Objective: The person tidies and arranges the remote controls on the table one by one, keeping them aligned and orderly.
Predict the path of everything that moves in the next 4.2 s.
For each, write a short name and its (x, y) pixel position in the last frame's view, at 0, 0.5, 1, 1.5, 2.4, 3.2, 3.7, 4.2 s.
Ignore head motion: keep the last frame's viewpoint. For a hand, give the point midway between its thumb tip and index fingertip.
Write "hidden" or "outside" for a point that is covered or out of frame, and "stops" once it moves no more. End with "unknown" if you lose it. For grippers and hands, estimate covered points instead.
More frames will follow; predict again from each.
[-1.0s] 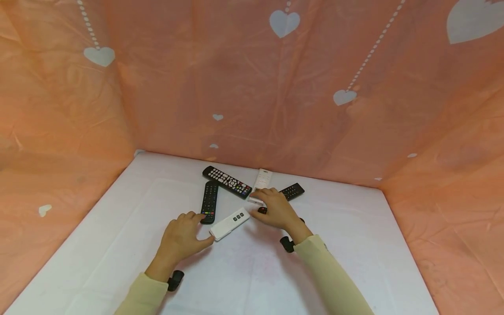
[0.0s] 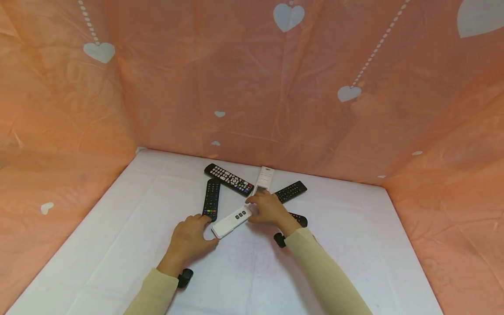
slim white remote with three buttons: (232, 222) (232, 222) (232, 222) (232, 223) (226, 231) (226, 234) stops
left hand: (211, 231) (212, 232) (213, 234) (216, 239) (216, 249) (215, 254) (208, 222) (206, 217)
right hand: (244, 212) (243, 214) (241, 213) (241, 212) (229, 215) (227, 219) (217, 193) (210, 189)

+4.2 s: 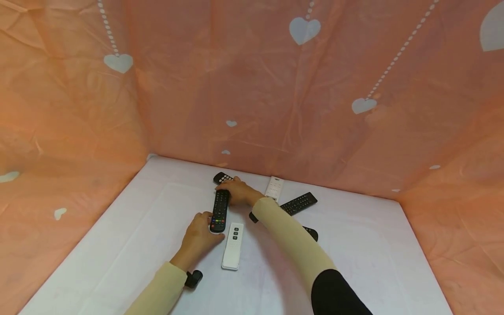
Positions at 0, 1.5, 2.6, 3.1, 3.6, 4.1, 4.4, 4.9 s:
rounded black remote: (220, 211) (233, 213) (249, 216) (252, 218) (256, 224) (257, 230) (257, 235) (255, 242)
left hand: (214, 226) (224, 226) (227, 217) (228, 212) (236, 209) (242, 211) (246, 212) (247, 217)
right hand: (219, 197) (238, 198) (264, 216) (265, 228) (267, 237) (261, 249) (256, 255) (251, 261)

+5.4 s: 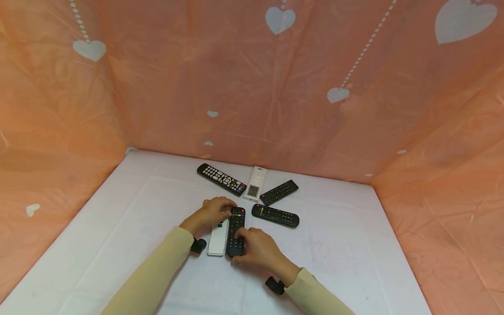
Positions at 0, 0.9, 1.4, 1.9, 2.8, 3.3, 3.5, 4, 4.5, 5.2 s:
long black remote with white buttons: (221, 179) (221, 179) (221, 179) (221, 179) (221, 180) (222, 179) (221, 180) (223, 179) (230, 183) (240, 193)
left hand: (231, 210) (230, 211) (220, 201) (205, 180) (201, 172) (201, 172) (201, 173) (201, 171) (205, 172) (214, 186)
right hand: (232, 251) (230, 252) (237, 232) (240, 199) (232, 190) (233, 190) (233, 190) (234, 190) (241, 193) (258, 201)

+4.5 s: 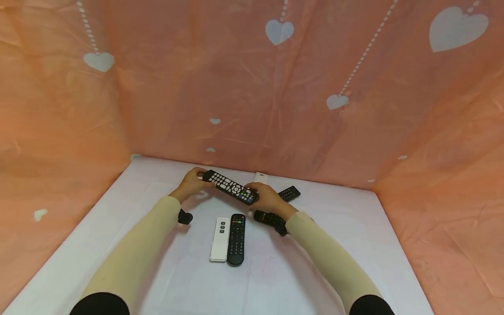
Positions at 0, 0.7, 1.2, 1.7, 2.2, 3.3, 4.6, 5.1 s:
long black remote with white buttons: (231, 187) (240, 197) (246, 201) (251, 209) (254, 220) (256, 236) (251, 239) (245, 239)
left hand: (208, 177) (216, 191) (219, 202) (225, 220) (232, 233) (245, 258) (243, 259) (237, 259)
right hand: (243, 198) (259, 206) (270, 203) (274, 203) (272, 205) (259, 210) (250, 213) (245, 213)

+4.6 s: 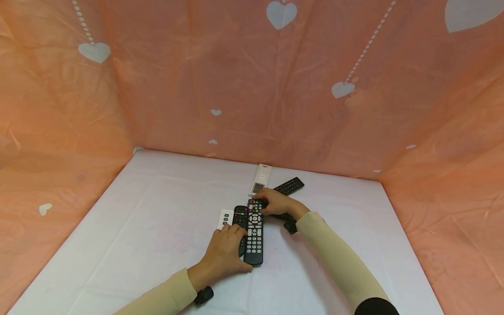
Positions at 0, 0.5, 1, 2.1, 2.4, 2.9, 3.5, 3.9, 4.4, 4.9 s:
long black remote with white buttons: (254, 232) (248, 232) (244, 233) stops
left hand: (246, 252) (240, 253) (235, 254) (252, 215) (256, 206) (259, 205) stops
right hand: (253, 206) (248, 206) (244, 207) (275, 199) (284, 201) (295, 208) (294, 217) stops

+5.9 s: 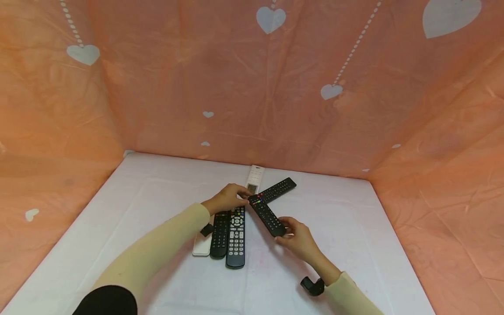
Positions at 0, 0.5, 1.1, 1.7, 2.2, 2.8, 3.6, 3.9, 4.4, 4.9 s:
rounded black remote: (267, 216) (258, 225) (255, 229) stops
left hand: (248, 199) (250, 206) (249, 211) (247, 211) (247, 206) (245, 191) (244, 191) (243, 192) (243, 192) (240, 189)
right hand: (273, 230) (259, 241) (254, 246) (251, 245) (253, 242) (267, 187) (262, 174) (260, 175) (258, 174) (258, 170)

